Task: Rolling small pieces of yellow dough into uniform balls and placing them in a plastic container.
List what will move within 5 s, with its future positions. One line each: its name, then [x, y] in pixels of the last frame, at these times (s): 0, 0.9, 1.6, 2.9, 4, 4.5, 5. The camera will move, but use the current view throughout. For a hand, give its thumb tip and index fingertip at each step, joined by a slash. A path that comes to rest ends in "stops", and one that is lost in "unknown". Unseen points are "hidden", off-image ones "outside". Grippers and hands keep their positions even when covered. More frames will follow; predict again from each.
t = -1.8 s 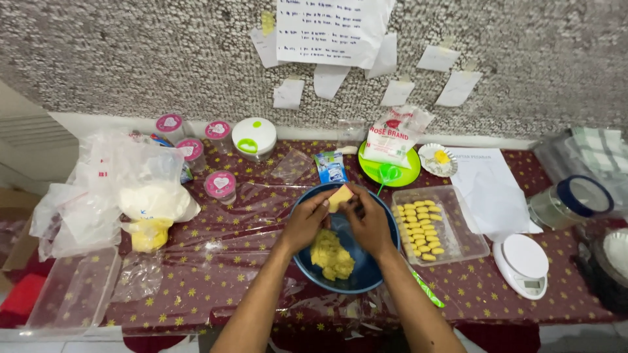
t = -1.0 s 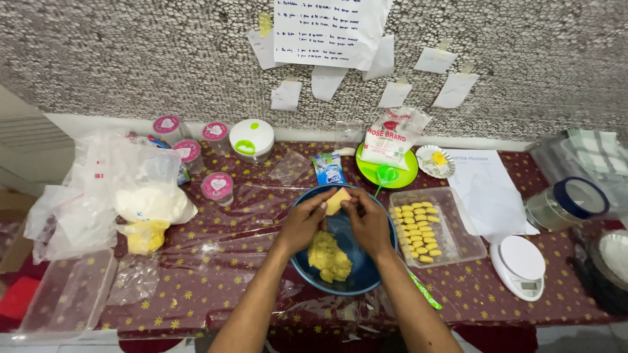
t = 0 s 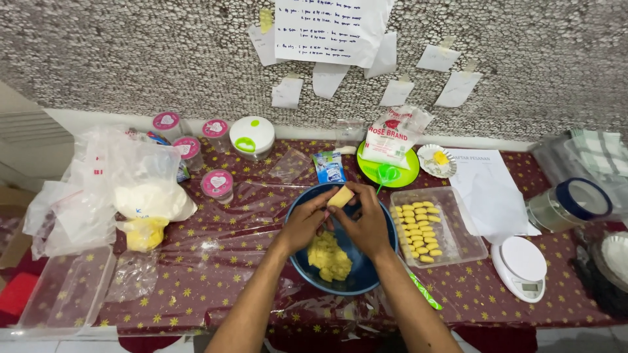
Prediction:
left hand: [319, 216]/[338, 190] [323, 216]/[338, 190] [327, 219]/[341, 190] [323, 202]/[337, 191] [322, 204]/[335, 195] [327, 203]/[340, 197] [327, 210]/[342, 201]
right hand: [332, 207]/[348, 186] [333, 205]/[351, 186] [338, 203]/[352, 188] [333, 208]/[343, 188] [334, 208]/[343, 191] [336, 205]/[345, 194] [336, 203]/[347, 199]

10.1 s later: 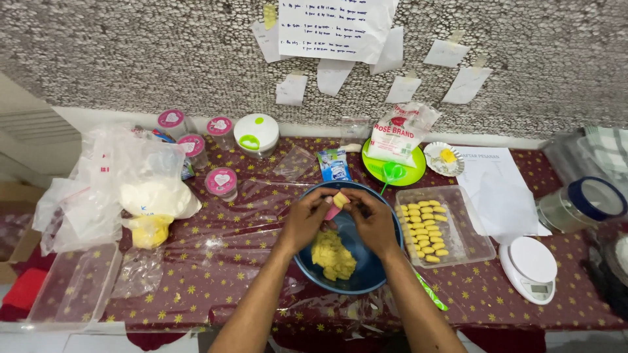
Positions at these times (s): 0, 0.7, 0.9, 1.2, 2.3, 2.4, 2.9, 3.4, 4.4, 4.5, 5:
left hand: [329, 201]/[339, 194] [327, 205]/[342, 196] [329, 213]/[345, 196] [330, 219]/[347, 198] [332, 215]/[345, 198] [332, 214]/[345, 198] [330, 210]/[337, 195] [328, 209]/[332, 192] [335, 216]/[342, 201] [336, 217]/[343, 200] [334, 212]/[343, 193]

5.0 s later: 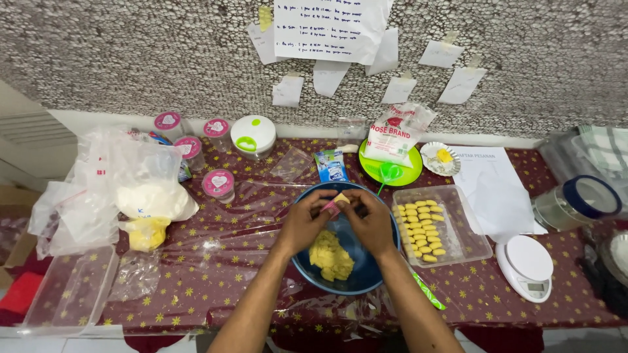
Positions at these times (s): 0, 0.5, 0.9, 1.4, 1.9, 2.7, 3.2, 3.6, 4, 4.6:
left hand: [331, 212]/[340, 194] [333, 205]/[339, 199] [331, 200]/[336, 200] [322, 196]/[331, 194] [324, 198]/[332, 195] [331, 204]/[339, 199] [328, 208]/[338, 205] [330, 208]/[340, 203] [329, 208]/[342, 201] [322, 204]/[332, 192]
right hand: [338, 203]/[343, 195] [339, 203]/[340, 198] [342, 200]/[336, 194] [337, 205]/[337, 195] [345, 202]/[339, 198] [343, 200]/[341, 204] [343, 197]/[345, 213] [337, 202]/[342, 207] [346, 199]/[344, 206] [342, 203]/[339, 196]

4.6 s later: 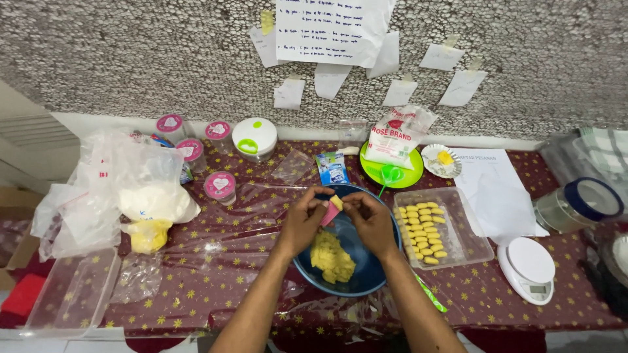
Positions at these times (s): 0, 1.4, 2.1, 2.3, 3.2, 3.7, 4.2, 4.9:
small yellow dough piece: [336, 202] [334, 201] [338, 198] [336, 201] [337, 207] [343, 211] [344, 215] [342, 202]
left hand: [324, 206]/[333, 194] [325, 204]/[333, 197] [331, 205]/[341, 192] [328, 204]/[337, 194] [329, 204]/[339, 199] [333, 216]/[342, 200] [334, 219]/[338, 207] [332, 213]/[336, 193]
right hand: [344, 205]/[341, 198] [344, 205]/[339, 199] [340, 205]/[340, 197] [341, 205]/[338, 201] [344, 205]/[343, 210] [348, 204]/[348, 215] [344, 203]/[350, 223] [338, 206]/[343, 198]

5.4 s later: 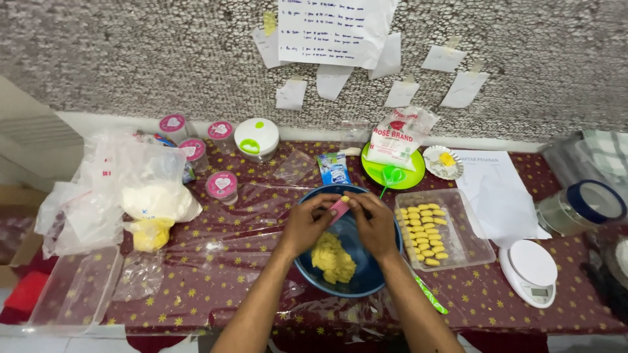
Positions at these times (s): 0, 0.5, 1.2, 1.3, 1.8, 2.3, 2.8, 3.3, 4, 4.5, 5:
small yellow dough piece: [345, 198] [348, 196] [340, 206] [340, 207] [339, 206] [353, 192] [436, 197] [448, 223] [445, 224] stops
small pink plastic mold: [339, 209] [332, 206] [323, 205] stops
left hand: [335, 213]/[341, 197] [328, 209]/[336, 193] [336, 220]/[335, 209] [336, 219]/[334, 209] [337, 218]/[334, 210] [334, 210]/[333, 201] [336, 207]/[334, 195] stops
right hand: [350, 199]/[344, 194] [346, 203]/[346, 189] [348, 202]/[338, 199] [348, 202]/[339, 198] [342, 205]/[340, 199] [357, 197]/[357, 186] [436, 200]/[441, 187] [450, 229]/[448, 221] [440, 227]/[443, 223] [348, 225]/[342, 217] [330, 244]/[329, 238]

